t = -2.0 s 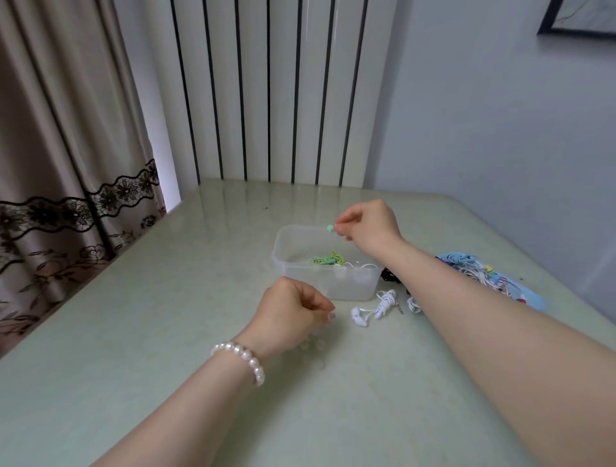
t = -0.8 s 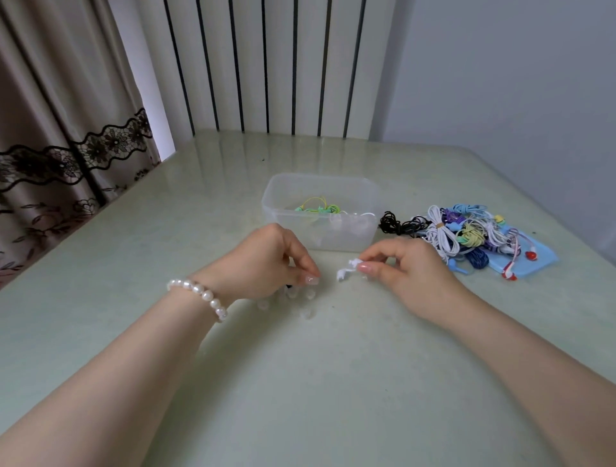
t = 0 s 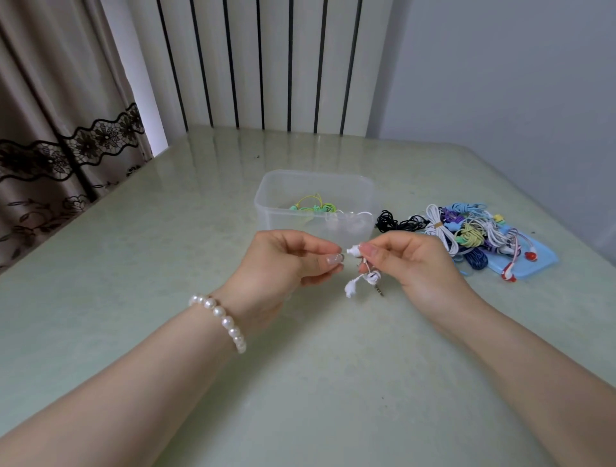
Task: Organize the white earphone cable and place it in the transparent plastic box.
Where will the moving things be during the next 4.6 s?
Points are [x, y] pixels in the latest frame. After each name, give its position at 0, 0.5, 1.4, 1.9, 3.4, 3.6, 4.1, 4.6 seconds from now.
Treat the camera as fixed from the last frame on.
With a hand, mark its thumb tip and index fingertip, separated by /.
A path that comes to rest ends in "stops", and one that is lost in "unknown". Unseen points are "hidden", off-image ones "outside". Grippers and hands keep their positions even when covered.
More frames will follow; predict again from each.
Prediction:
small white earphone bundle: [368, 276] [367, 285] [371, 286] [366, 283] [356, 285] [378, 280] [369, 280] [368, 285]
left hand: [336, 266]/[338, 256] [335, 265]/[341, 255] [339, 268]/[344, 261] [334, 257]/[340, 248] [337, 258]/[347, 260] [308, 236]/[312, 238] [297, 265]/[298, 265] [298, 282]/[304, 285]
right hand: [358, 247]/[356, 255] [352, 252]/[352, 261] [350, 256]/[352, 264] [353, 248]/[351, 257] [346, 261]/[345, 258] [366, 240]/[365, 238] [364, 249]/[369, 235] [361, 252]/[363, 241]

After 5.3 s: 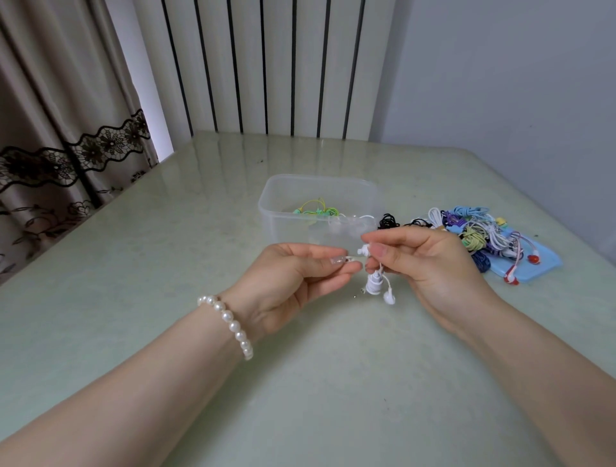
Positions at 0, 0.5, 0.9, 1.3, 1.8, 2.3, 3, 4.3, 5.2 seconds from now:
small white earphone bundle: [375, 281] [371, 291] [364, 291] [363, 291] [367, 289] [368, 287] [360, 282] [318, 228] [318, 228]
white earphones with gray strap: hidden [437, 235] [437, 235] [437, 235] [437, 235] [437, 235] [437, 235] [437, 235] [400, 206]
clear silicone ear tip: [348, 259] [346, 261] [348, 262] [351, 263] [352, 255] [355, 253] [358, 246] hidden hidden
left hand: [340, 268]/[348, 257] [342, 265]/[347, 260] [340, 267]/[348, 259] [343, 272]/[351, 263] [343, 266]/[352, 253] [349, 261]/[357, 253] [348, 246]/[358, 248] [325, 267]/[327, 272] [326, 239]/[330, 242]
right hand: [373, 251]/[362, 237] [357, 260]/[349, 243] [359, 260]/[357, 250] [356, 262]/[353, 255] [361, 251]/[351, 247] [361, 252]/[355, 244] [364, 252]/[359, 242] [375, 186]/[378, 181] [418, 175]/[412, 182]

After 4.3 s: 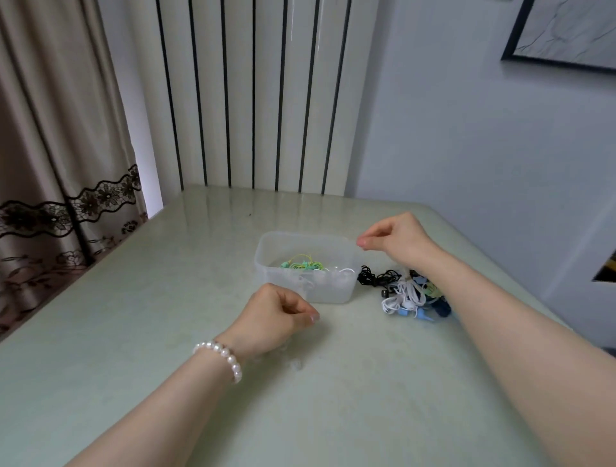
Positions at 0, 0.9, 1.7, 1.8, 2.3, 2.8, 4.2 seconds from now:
white earphones with gray strap: [393, 303] [377, 265] [380, 315] [382, 328] [360, 367] [357, 369] [363, 349]
left hand: [315, 316]/[317, 320] [316, 292]/[320, 295] [323, 312]/[337, 301] [326, 316]/[338, 305] [338, 329]/[345, 322] [332, 335]/[343, 305] [284, 304]/[290, 304]
right hand: [355, 244]/[356, 241] [388, 240]/[384, 245] [389, 299]/[375, 292] [362, 333]/[368, 306] [331, 320]/[332, 311] [331, 325]/[333, 318] [357, 296]/[346, 290]

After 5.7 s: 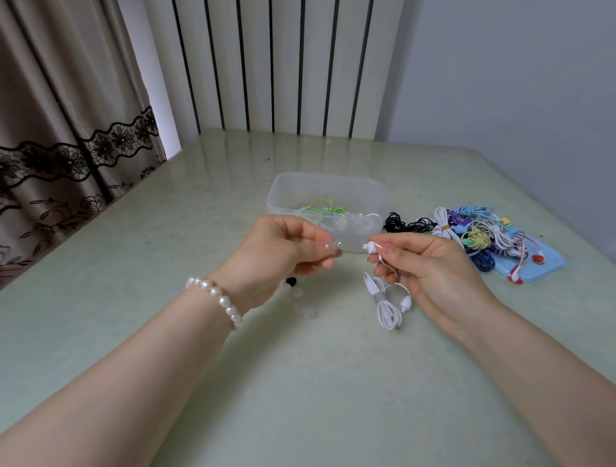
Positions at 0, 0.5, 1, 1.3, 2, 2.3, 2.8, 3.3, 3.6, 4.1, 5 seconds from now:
white earphones with gray strap: [384, 302] [388, 306] [390, 307] [390, 306] [390, 308] [385, 305] [385, 304] [379, 306] [383, 304] [383, 304] [379, 283]
clear silicone ear tip: [338, 246] [351, 254] [353, 257] [354, 258] [360, 258] [364, 252] [362, 252] [360, 254] [359, 259] [336, 259] [336, 278]
left hand: [335, 251]/[333, 250] [345, 262]/[351, 252] [347, 263]/[350, 256] [345, 264]/[352, 256] [350, 266]/[360, 258] [351, 261]/[364, 249] [358, 263]/[364, 256] [355, 263]/[362, 259] [352, 265]/[357, 262] [337, 272]/[339, 257] [341, 278]/[340, 270]
right hand: [374, 250]/[366, 240] [364, 255]/[362, 245] [362, 256]/[361, 249] [361, 258]/[360, 254] [363, 255]/[363, 252] [370, 248]/[363, 248] [370, 254]/[362, 250] [369, 256]/[361, 252] [375, 253]/[366, 247] [385, 315]/[387, 303] [392, 258]/[396, 248]

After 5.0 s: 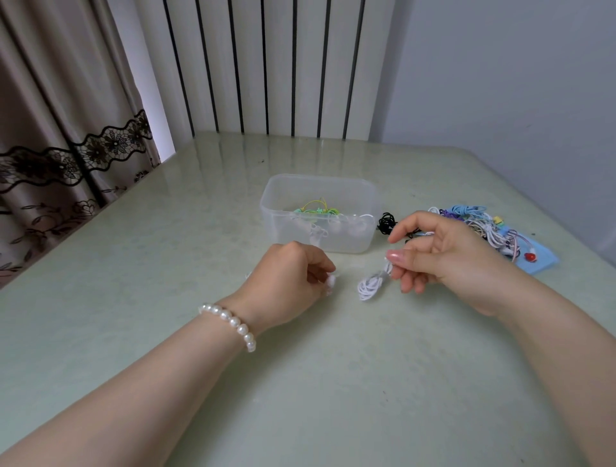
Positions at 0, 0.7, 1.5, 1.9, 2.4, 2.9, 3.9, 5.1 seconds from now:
white earphones with gray strap: [372, 283] [374, 294] [376, 292] [378, 291] [376, 290] [373, 295] [374, 297] [318, 169]
clear silicone ear tip: [330, 279] [330, 295] [330, 295] [330, 295] hidden hidden hidden hidden
clear silicone ear tip: hidden hidden [296, 273] [313, 257] [352, 262] [353, 263] [356, 258] [334, 121]
left hand: [335, 279]/[334, 271] [296, 282]/[305, 276] [294, 268]/[297, 269] [308, 256]/[306, 252] [348, 269]/[353, 262] [346, 270]/[355, 263] [345, 268]/[354, 256] [340, 263]/[344, 261]
right hand: [385, 258]/[389, 248] [356, 265]/[353, 262] [365, 252]/[361, 252] [366, 253]/[363, 250] [362, 257]/[357, 245] [357, 262]/[355, 255] [361, 256]/[355, 256] [337, 124]/[342, 123]

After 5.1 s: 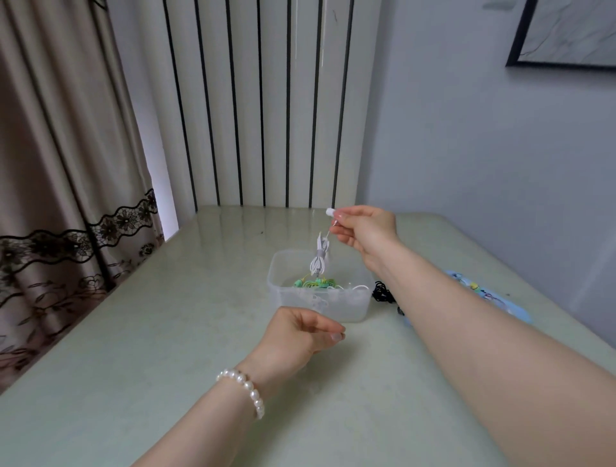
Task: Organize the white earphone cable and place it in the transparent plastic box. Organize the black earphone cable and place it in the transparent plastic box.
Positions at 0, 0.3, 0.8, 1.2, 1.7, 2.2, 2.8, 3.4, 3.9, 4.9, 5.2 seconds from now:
white earphones with gray strap: [321, 255] [340, 270] [344, 283] stops
black earphones: [384, 293] [384, 293] [384, 293] [385, 296] [401, 255] [371, 331] [374, 352] [374, 374] [385, 345] [379, 352] [373, 359]
clear silicone ear tip: [329, 212] [343, 228] hidden hidden hidden hidden hidden hidden hidden hidden hidden
black silicone ear tip: hidden hidden hidden hidden hidden hidden hidden hidden hidden [325, 316] [354, 327]
left hand: [344, 336]/[347, 335] [338, 331]/[343, 329] [339, 337]/[344, 337] [337, 336]/[342, 338] [339, 317]/[343, 313] [354, 328]/[360, 327] [348, 344]/[357, 344] [360, 334]/[368, 313] [297, 316]/[305, 310] [322, 312]/[326, 313] [352, 332]/[356, 325]
right hand: [332, 214]/[336, 214] [342, 229]/[350, 228] [406, 284]/[404, 281] [401, 296]/[378, 270] [389, 244]/[404, 235] [373, 327]/[380, 317] [349, 356]/[340, 342] [364, 331]/[347, 340] [385, 302]/[379, 298] [366, 320]/[363, 310] [364, 319]/[363, 306]

